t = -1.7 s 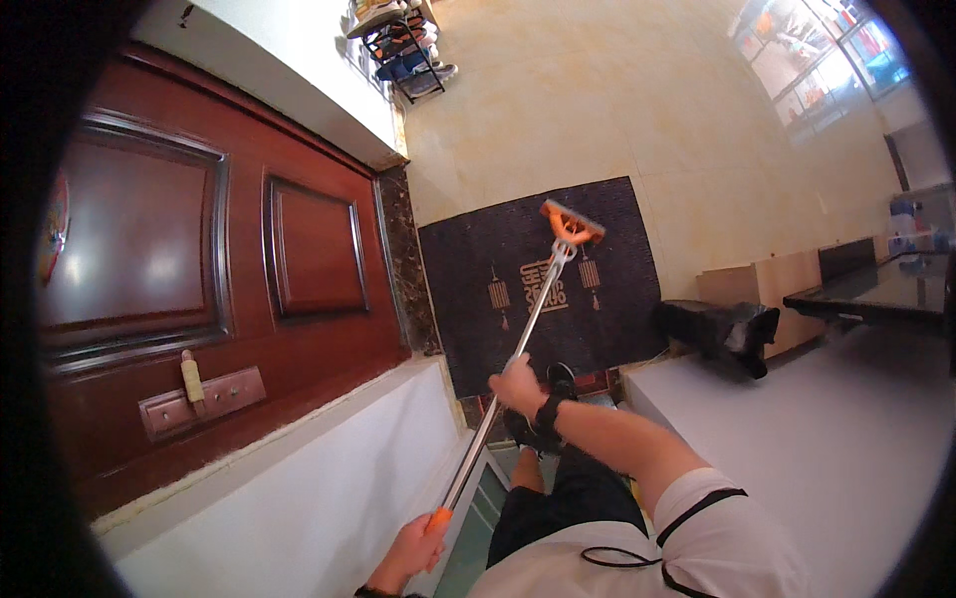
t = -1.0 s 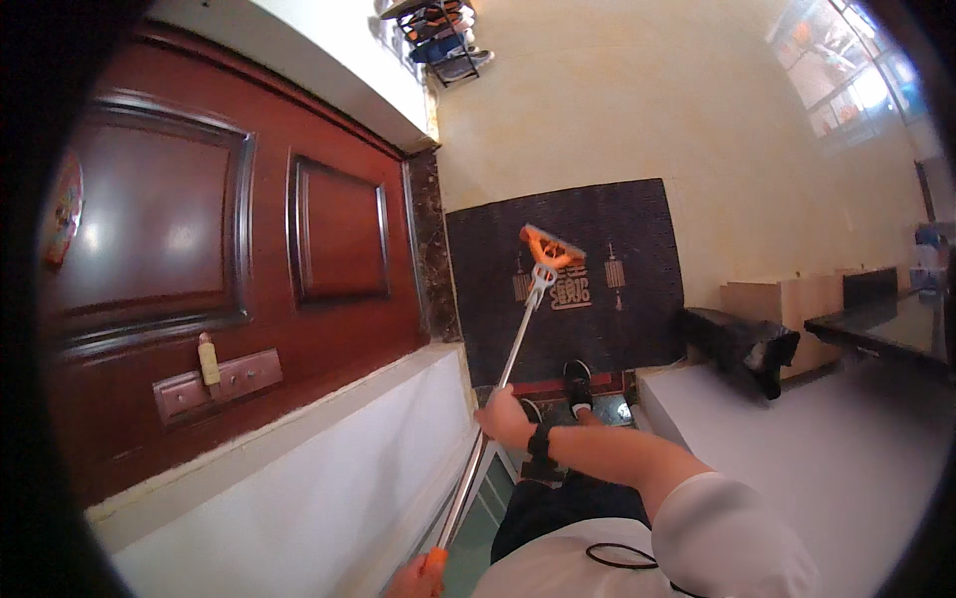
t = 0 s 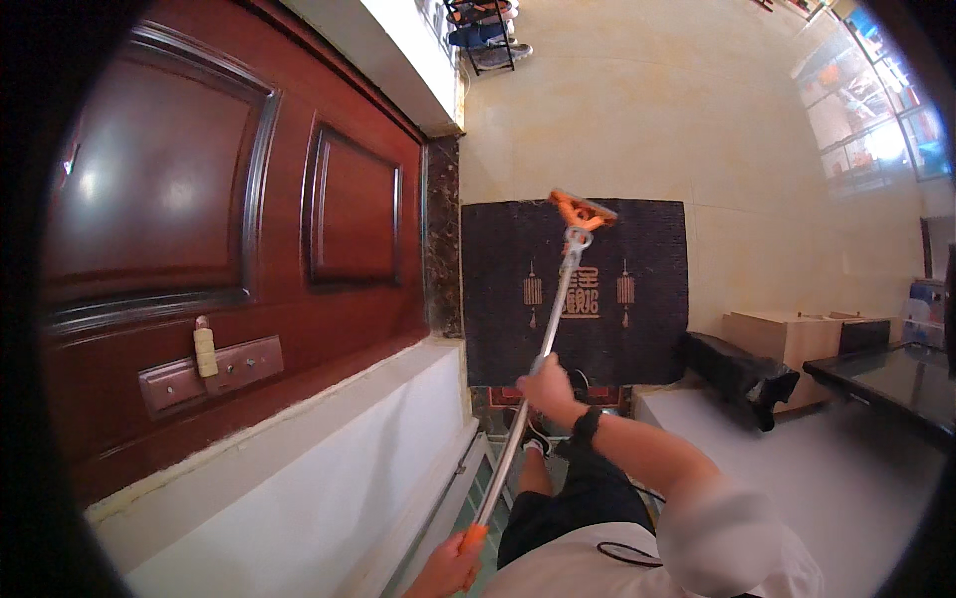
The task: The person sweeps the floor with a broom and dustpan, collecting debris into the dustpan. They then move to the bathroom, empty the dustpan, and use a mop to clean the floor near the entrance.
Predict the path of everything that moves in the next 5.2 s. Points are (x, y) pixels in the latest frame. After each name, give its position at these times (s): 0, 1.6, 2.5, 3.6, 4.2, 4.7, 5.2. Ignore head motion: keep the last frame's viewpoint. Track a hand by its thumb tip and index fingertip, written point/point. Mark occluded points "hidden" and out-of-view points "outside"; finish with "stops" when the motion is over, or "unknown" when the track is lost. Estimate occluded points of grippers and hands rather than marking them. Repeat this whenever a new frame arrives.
orange sponge mop with metal handle: (553, 324) (488, 331) (462, 331) (453, 344) (493, 439) (504, 353) (520, 403)
left hand: (483, 536)/(482, 546) (476, 517)/(488, 535) (470, 519)/(479, 531) (454, 556)/(462, 566) outside (473, 539)/(477, 562) outside
right hand: (526, 379)/(548, 366) (500, 388)/(498, 384) (459, 376)/(474, 372) (449, 393)/(466, 377) (489, 509)/(491, 498) (505, 413)/(508, 409) (489, 458)/(504, 456)

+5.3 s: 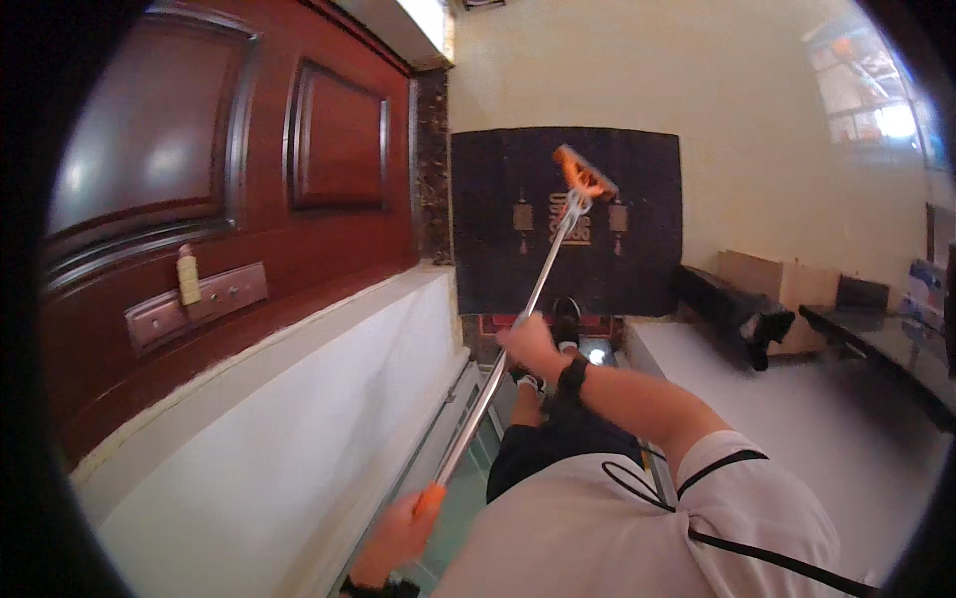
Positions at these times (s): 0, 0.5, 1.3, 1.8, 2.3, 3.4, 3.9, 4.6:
orange sponge mop with metal handle: (539, 283) (542, 291) (476, 309) (471, 280) (481, 348) (508, 358) (488, 414) (512, 397)
left hand: (438, 501)/(432, 516) (431, 464)/(417, 482) (432, 515)/(441, 530) (445, 479)/(456, 493) (448, 570)/(451, 589) (464, 535)/(469, 546) (445, 586)/outside (409, 546)/(398, 541)
right hand: (502, 335)/(520, 331) (505, 343)/(509, 340) (479, 376)/(476, 368) (478, 339)/(479, 336) (475, 412)/(484, 410) (498, 374)/(505, 377) (489, 459)/(488, 457) (477, 425)/(482, 419)

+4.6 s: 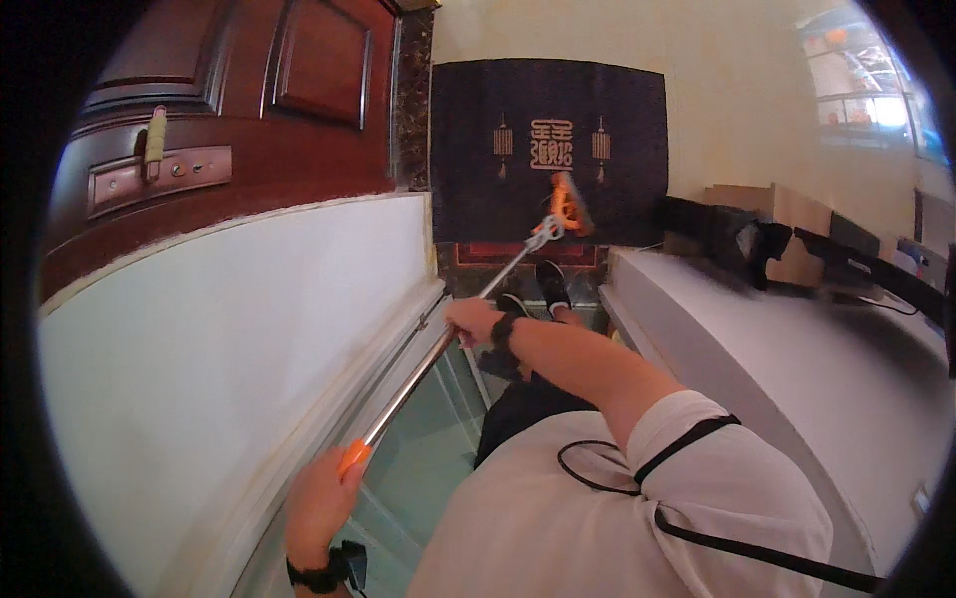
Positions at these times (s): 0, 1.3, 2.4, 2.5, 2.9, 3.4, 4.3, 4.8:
orange sponge mop with metal handle: (491, 286) (490, 295) (454, 309) (460, 328) (463, 381) (473, 369) (467, 407) (501, 409)
left hand: (360, 467)/(347, 463) (384, 542)/(376, 534) (471, 490)/(484, 497) (477, 506)/(485, 514) (481, 561)/(492, 571) (470, 540)/(472, 544) (445, 560)/(442, 562) (441, 558)/(432, 551)
right hand: (451, 336)/(457, 329) (456, 334)/(462, 345) (472, 339)/(473, 336) (479, 357)/(480, 354) (483, 417)/(491, 415) (492, 395)/(491, 394) (478, 426)/(478, 423) (494, 412)/(500, 418)

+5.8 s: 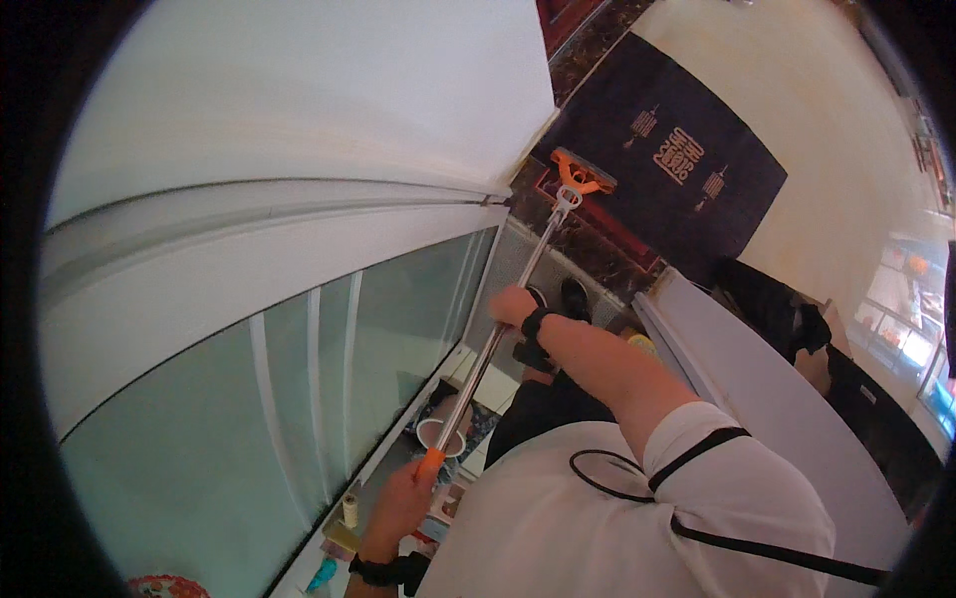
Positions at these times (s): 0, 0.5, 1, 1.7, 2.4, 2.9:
orange sponge mop with metal handle: (529, 269) (521, 324) (502, 343) (499, 383) (463, 550) outside
left hand: (432, 468)/(433, 476) (443, 533)/(442, 542) (444, 515)/(449, 530) (429, 538)/(431, 529) outside outside
right hand: (506, 322)/(510, 320) (508, 377)/(513, 370) (501, 373)/(505, 372) (513, 393)/(507, 384) (496, 475)/(492, 466) (422, 567)/(419, 559)

